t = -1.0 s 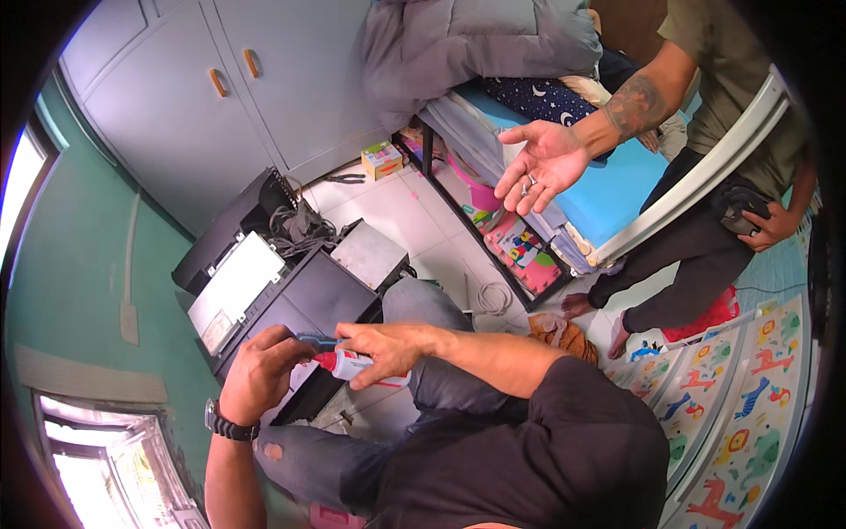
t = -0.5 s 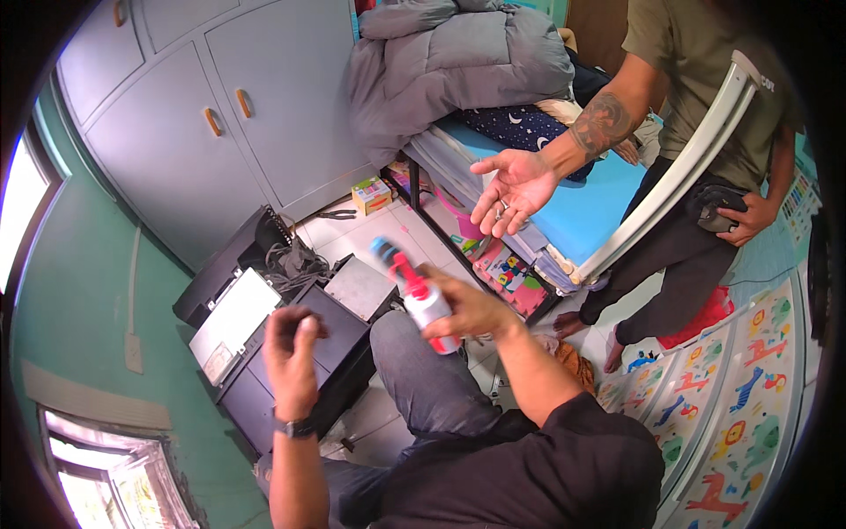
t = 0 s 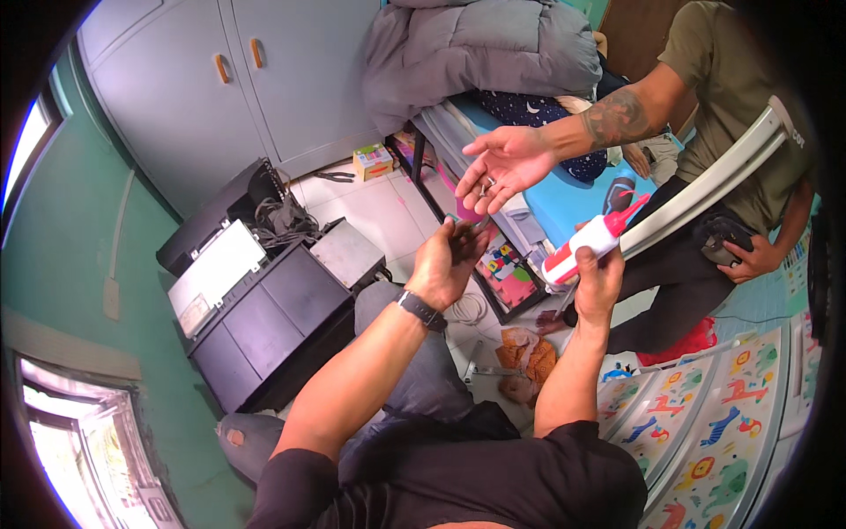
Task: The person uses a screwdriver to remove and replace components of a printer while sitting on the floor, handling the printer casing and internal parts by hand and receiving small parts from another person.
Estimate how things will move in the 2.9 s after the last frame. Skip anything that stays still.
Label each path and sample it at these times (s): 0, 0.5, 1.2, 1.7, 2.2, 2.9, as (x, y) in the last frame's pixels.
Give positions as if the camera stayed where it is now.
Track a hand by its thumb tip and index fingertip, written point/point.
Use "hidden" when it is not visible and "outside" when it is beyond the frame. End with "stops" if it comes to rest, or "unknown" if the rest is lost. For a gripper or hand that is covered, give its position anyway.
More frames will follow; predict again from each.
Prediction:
white glue bottle with red nozzle: (588, 245) (580, 224) (566, 215) (565, 210) (604, 101) hidden
blue and black screwdriver: (613, 212) (607, 190) (593, 181) (550, 226) (513, 263) (276, 213)
small metal screws: (485, 185) (485, 185) (470, 263) (342, 342) hidden hidden
left hand: (446, 222)/(465, 222) (453, 214)/(482, 205) (447, 231)/(481, 225) (377, 302)/(390, 287) (338, 406)/(336, 404) (370, 393)/(372, 393)
right hand: (579, 249)/(592, 216) (571, 226)/(582, 205) (558, 214)/(571, 195) (567, 199)/(571, 191) (498, 234)/(498, 224) (261, 195)/(264, 183)

